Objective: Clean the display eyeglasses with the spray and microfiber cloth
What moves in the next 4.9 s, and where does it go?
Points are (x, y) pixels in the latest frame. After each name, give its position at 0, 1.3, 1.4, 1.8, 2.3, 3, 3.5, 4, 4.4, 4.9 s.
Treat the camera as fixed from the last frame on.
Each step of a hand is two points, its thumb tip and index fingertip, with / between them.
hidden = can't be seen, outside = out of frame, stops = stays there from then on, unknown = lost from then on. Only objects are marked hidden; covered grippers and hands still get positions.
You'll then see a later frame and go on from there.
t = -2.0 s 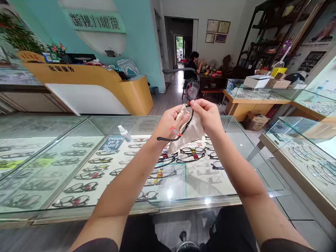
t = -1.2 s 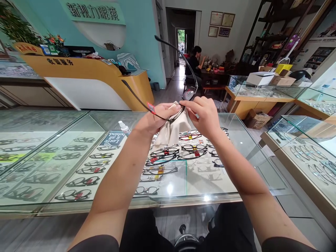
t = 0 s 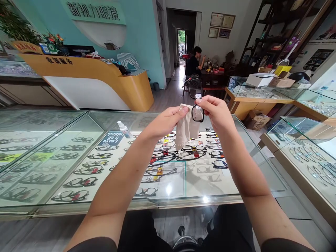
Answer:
black eyeglasses with red tag: (197, 101) (194, 101) (195, 101) (189, 102) (193, 100) (189, 101) (188, 101) (189, 99) (192, 98) (193, 100)
left hand: (191, 107)/(191, 121) (200, 115)/(196, 112) (201, 118)/(198, 112) (189, 102)/(188, 113) (193, 109)/(195, 113) (187, 101)/(184, 114) (190, 103)/(186, 113) (190, 104)/(189, 110) (194, 107)/(189, 113) (192, 105)/(189, 115)
right hand: (194, 99)/(198, 107) (195, 99)/(191, 103) (195, 99)/(192, 102) (190, 102)/(189, 108) (195, 97)/(192, 100) (187, 99)/(186, 104) (189, 97)/(184, 103) (188, 96)/(183, 101) (194, 94)/(190, 99) (194, 95)/(191, 101)

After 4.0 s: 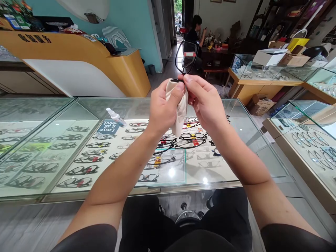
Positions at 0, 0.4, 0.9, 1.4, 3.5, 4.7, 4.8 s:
black eyeglasses with red tag: (183, 76) (188, 74) (189, 76) (184, 79) (194, 105) (200, 212) (201, 212)
white microfiber cloth: (179, 106) (184, 104) (185, 107) (182, 109) (189, 121) (200, 240) (199, 238)
left hand: (184, 82)/(185, 92) (189, 86)/(185, 96) (187, 84)/(185, 98) (180, 80)/(182, 97) (187, 94)/(190, 96) (212, 232)/(200, 216) (209, 228)/(199, 222)
right hand: (182, 70)/(177, 79) (190, 67)/(185, 77) (190, 69)/(187, 79) (183, 74)/(183, 81) (208, 88)/(211, 107) (202, 216)/(204, 217) (202, 217)/(204, 218)

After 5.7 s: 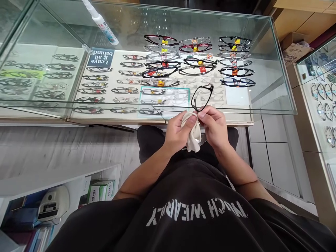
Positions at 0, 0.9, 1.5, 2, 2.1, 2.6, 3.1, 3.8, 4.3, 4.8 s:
black eyeglasses with red tag: (197, 112) (196, 112) (234, 103) (191, 136) (190, 137) (191, 131) (191, 127) stops
white microfiber cloth: (193, 133) (192, 128) (177, 122) (171, 130) (172, 130) (182, 126) (184, 124) (183, 125) (184, 122) (185, 127)
left hand: (197, 118)/(195, 123) (197, 121)/(193, 124) (170, 103)/(177, 113) (185, 115)/(185, 126) (185, 113)/(187, 123) (190, 117)/(190, 124) (189, 118)/(191, 121) (192, 117)/(186, 123) (192, 119)/(187, 123) (192, 130)/(189, 126)
right hand: (197, 113)/(198, 119) (198, 111)/(199, 116) (222, 111)/(221, 106) (195, 140)/(188, 141) (195, 139)/(188, 140) (194, 135)/(186, 135) (192, 126)/(190, 128) (192, 129)/(192, 131) stops

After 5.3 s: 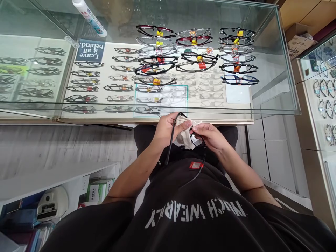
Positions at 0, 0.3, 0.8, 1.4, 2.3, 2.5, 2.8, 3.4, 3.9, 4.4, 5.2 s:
black eyeglasses with red tag: (192, 130) (194, 130) (193, 130) (195, 128) (227, 102) (220, 94) (215, 97) (224, 98) (206, 70) (217, 25) hidden
white microfiber cloth: (185, 134) (186, 133) (185, 134) (189, 133) (62, 78) stops
left hand: (196, 126)/(184, 126) (192, 122)/(184, 127) (193, 124)/(185, 124) (197, 121)/(184, 126) (71, 58)/(26, 43) unknown
right hand: (192, 128)/(191, 133) (195, 127)/(193, 133) (193, 126)/(192, 133) (196, 125)/(196, 132) (229, 101)/(224, 105) (223, 93)/(217, 95) (219, 95)/(211, 96) (229, 96)/(222, 97) (241, 108)/(241, 101) (268, 42)/(259, 30) unknown

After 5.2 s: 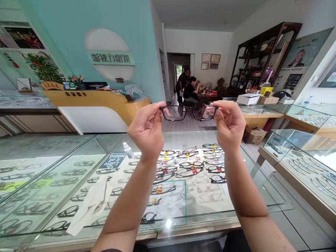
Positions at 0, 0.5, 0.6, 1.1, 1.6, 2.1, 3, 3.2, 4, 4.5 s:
left hand: (162, 112)/(164, 104) (157, 115)/(159, 109) (159, 115)/(161, 107) (165, 115)/(166, 109) (168, 117)/(171, 111) (165, 115)/(167, 109) (165, 117)/(167, 109) (168, 119)/(169, 111) (167, 117)/(168, 110) (169, 119)/(171, 111)
right hand: (216, 111)/(214, 106) (213, 113)/(208, 110) (209, 112)/(205, 109) (202, 113)/(203, 112) (205, 113)/(204, 112) (206, 114)/(202, 111) (210, 115)/(204, 107) (211, 114)/(206, 106) (208, 116)/(205, 104) (208, 115)/(204, 106)

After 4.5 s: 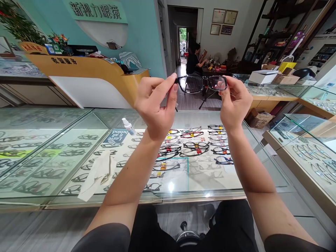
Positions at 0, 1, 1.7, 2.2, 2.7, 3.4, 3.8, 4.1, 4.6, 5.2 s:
black eyeglasses with red tag: (205, 82) (204, 86) (202, 98) (195, 125) (199, 129) (197, 141) (202, 133) (200, 132) (196, 133) (202, 154)
left hand: (175, 88)/(177, 76) (171, 90)/(172, 79) (171, 109)/(170, 91) (176, 121)/(176, 117) (182, 125)/(182, 121) (190, 129)/(188, 128) (185, 126)/(185, 130) (200, 138)/(200, 138) (196, 134)/(194, 136) (201, 154)/(200, 157)
right hand: (225, 88)/(221, 75) (224, 89)/(218, 73) (230, 91)/(221, 95) (214, 122)/(207, 122) (213, 123)/(208, 126) (201, 142)/(200, 143) (202, 133)/(203, 135) (200, 135)/(200, 135) (198, 140)/(194, 142) (227, 118)/(244, 132)

